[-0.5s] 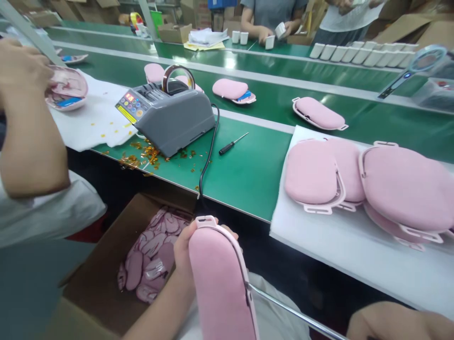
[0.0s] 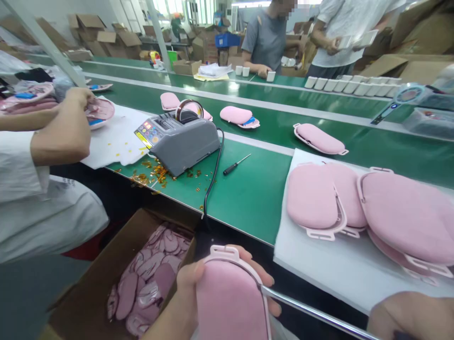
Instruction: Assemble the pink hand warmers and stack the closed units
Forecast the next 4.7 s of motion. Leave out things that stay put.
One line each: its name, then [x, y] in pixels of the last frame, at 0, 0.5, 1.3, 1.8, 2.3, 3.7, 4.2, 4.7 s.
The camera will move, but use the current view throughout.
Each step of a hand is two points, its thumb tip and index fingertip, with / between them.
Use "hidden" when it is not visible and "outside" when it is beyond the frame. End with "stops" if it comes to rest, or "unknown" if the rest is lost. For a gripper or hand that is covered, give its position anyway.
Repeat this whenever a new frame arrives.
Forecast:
pink hand warmer: [231, 304] [235, 281] [270, 325] [299, 312] outside [241, 306] [248, 311] [249, 332]
yellow and black screwdriver: hidden [353, 283] [317, 255] [317, 255] [317, 255] hidden hidden outside
left hand: [203, 266]/[244, 258] [249, 286]/[250, 255] outside/[266, 301] unknown

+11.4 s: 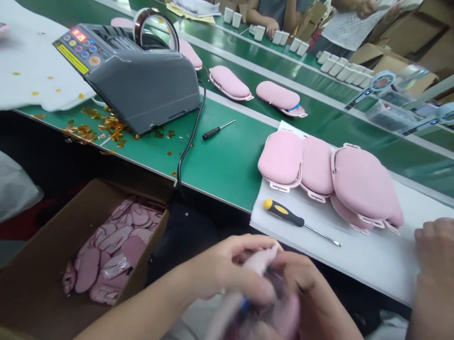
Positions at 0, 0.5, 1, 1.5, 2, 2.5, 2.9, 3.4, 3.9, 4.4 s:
pink hand warmer: [257, 300] [243, 301] [242, 304] [262, 308] [267, 317] [247, 299] [240, 305] [242, 305] [244, 298] [255, 305]
left hand: [265, 291]/[279, 251] [248, 240]/[272, 242] [246, 239]/[268, 242] [273, 257]/[272, 244] [269, 259]/[270, 244] [255, 258]/[263, 243] [232, 238]/[248, 233] [222, 226]/[243, 228] [229, 267]/[237, 231] [227, 288]/[246, 241]

